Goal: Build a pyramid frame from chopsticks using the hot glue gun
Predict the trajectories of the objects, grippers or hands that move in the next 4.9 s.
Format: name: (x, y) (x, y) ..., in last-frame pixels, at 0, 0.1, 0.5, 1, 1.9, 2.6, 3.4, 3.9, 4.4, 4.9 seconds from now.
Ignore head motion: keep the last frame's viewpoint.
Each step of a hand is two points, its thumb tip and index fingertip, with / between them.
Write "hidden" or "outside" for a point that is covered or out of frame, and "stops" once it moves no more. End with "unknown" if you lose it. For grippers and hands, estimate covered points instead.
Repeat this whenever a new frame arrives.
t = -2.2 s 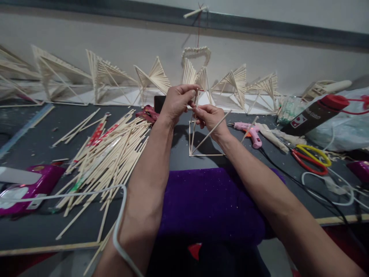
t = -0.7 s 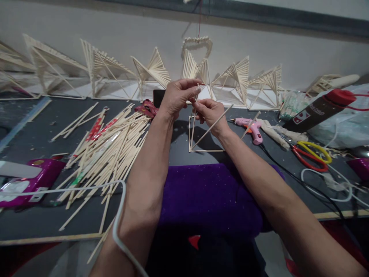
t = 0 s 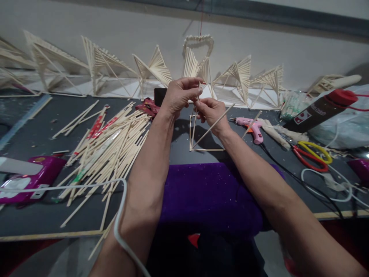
pink hot glue gun: (251, 125) (251, 125) (251, 125) (251, 125) (261, 113) (242, 83) (234, 83) (234, 83) (234, 83) (250, 110)
left hand: (200, 93)/(202, 83) (200, 94)/(202, 84) (200, 94)/(202, 90) (202, 92)/(201, 90) (202, 95)/(202, 90) (203, 96)/(201, 95) stops
right hand: (189, 96)/(195, 106) (189, 96)/(195, 106) (189, 98)/(194, 107) (201, 116)/(201, 121) (259, 124)/(262, 123) (238, 93)/(236, 97) (229, 92)/(229, 100) (228, 93)/(230, 101) (230, 92)/(231, 99) (244, 110)/(248, 115)

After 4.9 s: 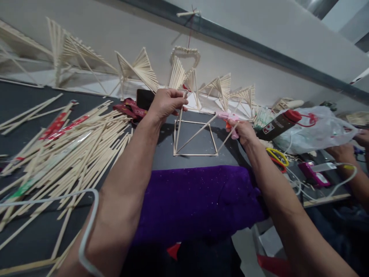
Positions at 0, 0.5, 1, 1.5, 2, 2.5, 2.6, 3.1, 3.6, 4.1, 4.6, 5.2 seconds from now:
pink hot glue gun: (230, 120) (223, 129) stops
right hand: (226, 120)/(228, 124) (228, 126)/(232, 134) (202, 142)/(197, 145) (185, 104)/(185, 102) (183, 98)/(183, 97) (183, 96)/(182, 99) (183, 96)/(183, 100) (182, 97)/(181, 101) stops

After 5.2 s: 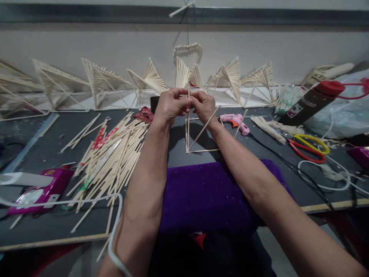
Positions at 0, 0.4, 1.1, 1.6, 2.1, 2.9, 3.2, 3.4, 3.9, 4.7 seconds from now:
right hand: (186, 96)/(186, 99) (187, 97)/(186, 98) (188, 99)/(186, 98) (189, 99)/(187, 98) (189, 99)/(187, 99) (192, 93)/(191, 91) (192, 93)/(191, 91) (192, 92)/(192, 91) (187, 98)/(188, 89) (187, 98)/(188, 91)

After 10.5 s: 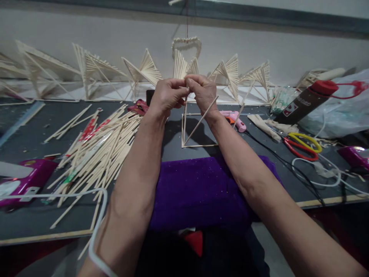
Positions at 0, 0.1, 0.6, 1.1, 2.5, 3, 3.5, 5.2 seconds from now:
left hand: (192, 92)/(192, 88) (193, 92)/(192, 87) (192, 92)/(192, 88) (192, 92)/(191, 89) (197, 91)/(191, 91) (199, 90)/(193, 90) (199, 91)/(191, 88) (185, 71)/(178, 79)
right hand: (184, 76)/(182, 80) (183, 75)/(182, 80) (181, 75)/(181, 80) (187, 73)/(182, 76) (176, 75)/(175, 83) (180, 77)/(181, 83) unknown

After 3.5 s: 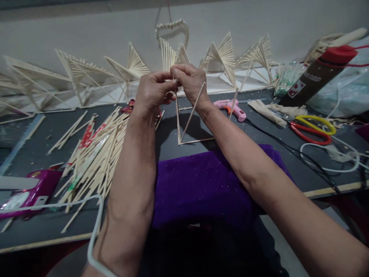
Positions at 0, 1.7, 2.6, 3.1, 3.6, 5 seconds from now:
chopstick frame with square base: (193, 122) (194, 122) (204, 124) (204, 122) (202, 122) (209, 121)
left hand: (187, 81)/(179, 79) (166, 60)/(160, 71) (177, 91)/(182, 90) unknown

